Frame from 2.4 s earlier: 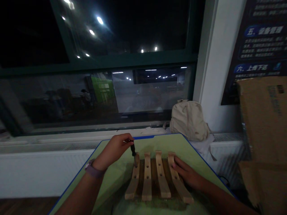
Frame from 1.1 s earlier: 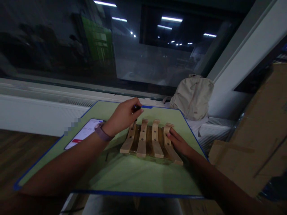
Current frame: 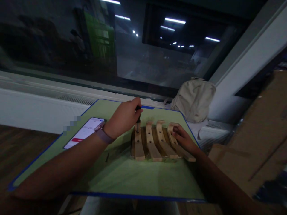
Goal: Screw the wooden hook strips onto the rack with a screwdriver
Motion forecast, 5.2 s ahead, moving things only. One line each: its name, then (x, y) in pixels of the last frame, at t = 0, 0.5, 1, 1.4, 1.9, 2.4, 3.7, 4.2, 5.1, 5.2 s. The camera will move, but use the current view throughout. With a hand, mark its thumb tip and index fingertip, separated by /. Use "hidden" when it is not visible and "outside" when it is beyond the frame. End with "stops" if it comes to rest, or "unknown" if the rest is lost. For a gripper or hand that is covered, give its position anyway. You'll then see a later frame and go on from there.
black-handled screwdriver: (138, 118) (142, 119) (142, 120) (142, 120) (143, 119) (141, 120) (145, 120) (141, 119) (139, 119) (138, 123)
left hand: (141, 110)/(141, 109) (142, 114)/(146, 110) (148, 114)/(147, 109) (148, 115)/(148, 112) (145, 113)/(146, 108) (145, 114)/(142, 113) (147, 116)/(152, 112) (145, 114)/(148, 111) (139, 116)/(141, 108) (136, 120)/(140, 114)

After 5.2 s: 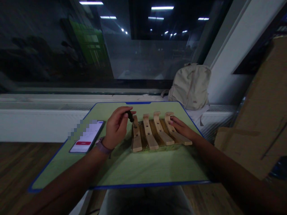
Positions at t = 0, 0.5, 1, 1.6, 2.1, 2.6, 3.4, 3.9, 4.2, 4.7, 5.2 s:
left hand: (128, 115)/(132, 109) (131, 119)/(132, 108) (132, 119)/(129, 105) (131, 117)/(132, 109) (131, 117)/(132, 108) (134, 119)/(134, 110) (130, 117)/(129, 107) (129, 117)/(128, 108) (128, 117)/(126, 108) (127, 115)/(126, 105) (128, 116)/(126, 105)

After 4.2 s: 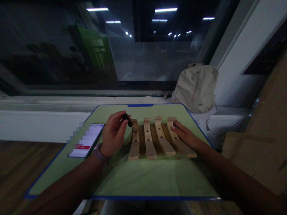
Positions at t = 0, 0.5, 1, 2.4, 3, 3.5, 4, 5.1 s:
black-handled screwdriver: (129, 121) (128, 120) (128, 120) (127, 123) (126, 120) (126, 121) (129, 128) (128, 122)
left hand: (128, 122)/(126, 112) (126, 120)/(125, 109) (127, 121)/(125, 109) (129, 123)/(126, 113) (127, 121)/(123, 108) (127, 122)/(126, 112) (134, 130)/(130, 120) (130, 124)/(129, 114)

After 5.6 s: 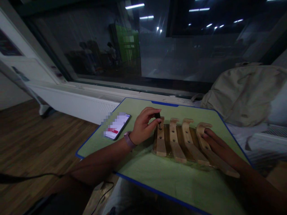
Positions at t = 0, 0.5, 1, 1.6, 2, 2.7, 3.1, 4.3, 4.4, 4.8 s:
left hand: (160, 120)/(161, 110) (160, 120)/(160, 109) (159, 120)/(160, 110) (158, 119)/(159, 107) (160, 121)/(158, 110) (157, 118)/(158, 105) (160, 121)/(157, 107) (157, 118)/(154, 106) stops

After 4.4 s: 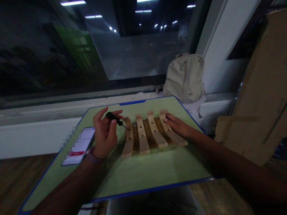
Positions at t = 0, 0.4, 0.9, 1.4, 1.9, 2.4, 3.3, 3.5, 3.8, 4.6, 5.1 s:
left hand: (117, 121)/(110, 109) (120, 121)/(112, 111) (120, 122)/(113, 110) (120, 123)/(115, 111) (119, 123)/(114, 109) (119, 123)/(115, 109) (120, 122)/(114, 111) (117, 121)/(113, 109) (119, 120)/(116, 111) (118, 122)/(113, 109) (118, 121)/(110, 110)

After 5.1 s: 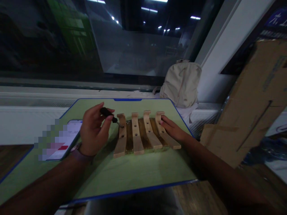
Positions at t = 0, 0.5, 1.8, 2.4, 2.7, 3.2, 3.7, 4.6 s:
left hand: (113, 118)/(105, 105) (113, 117)/(107, 107) (114, 117)/(111, 106) (113, 118)/(110, 105) (112, 119)/(110, 106) (113, 119)/(108, 103) (113, 119)/(109, 103) (113, 121)/(113, 112)

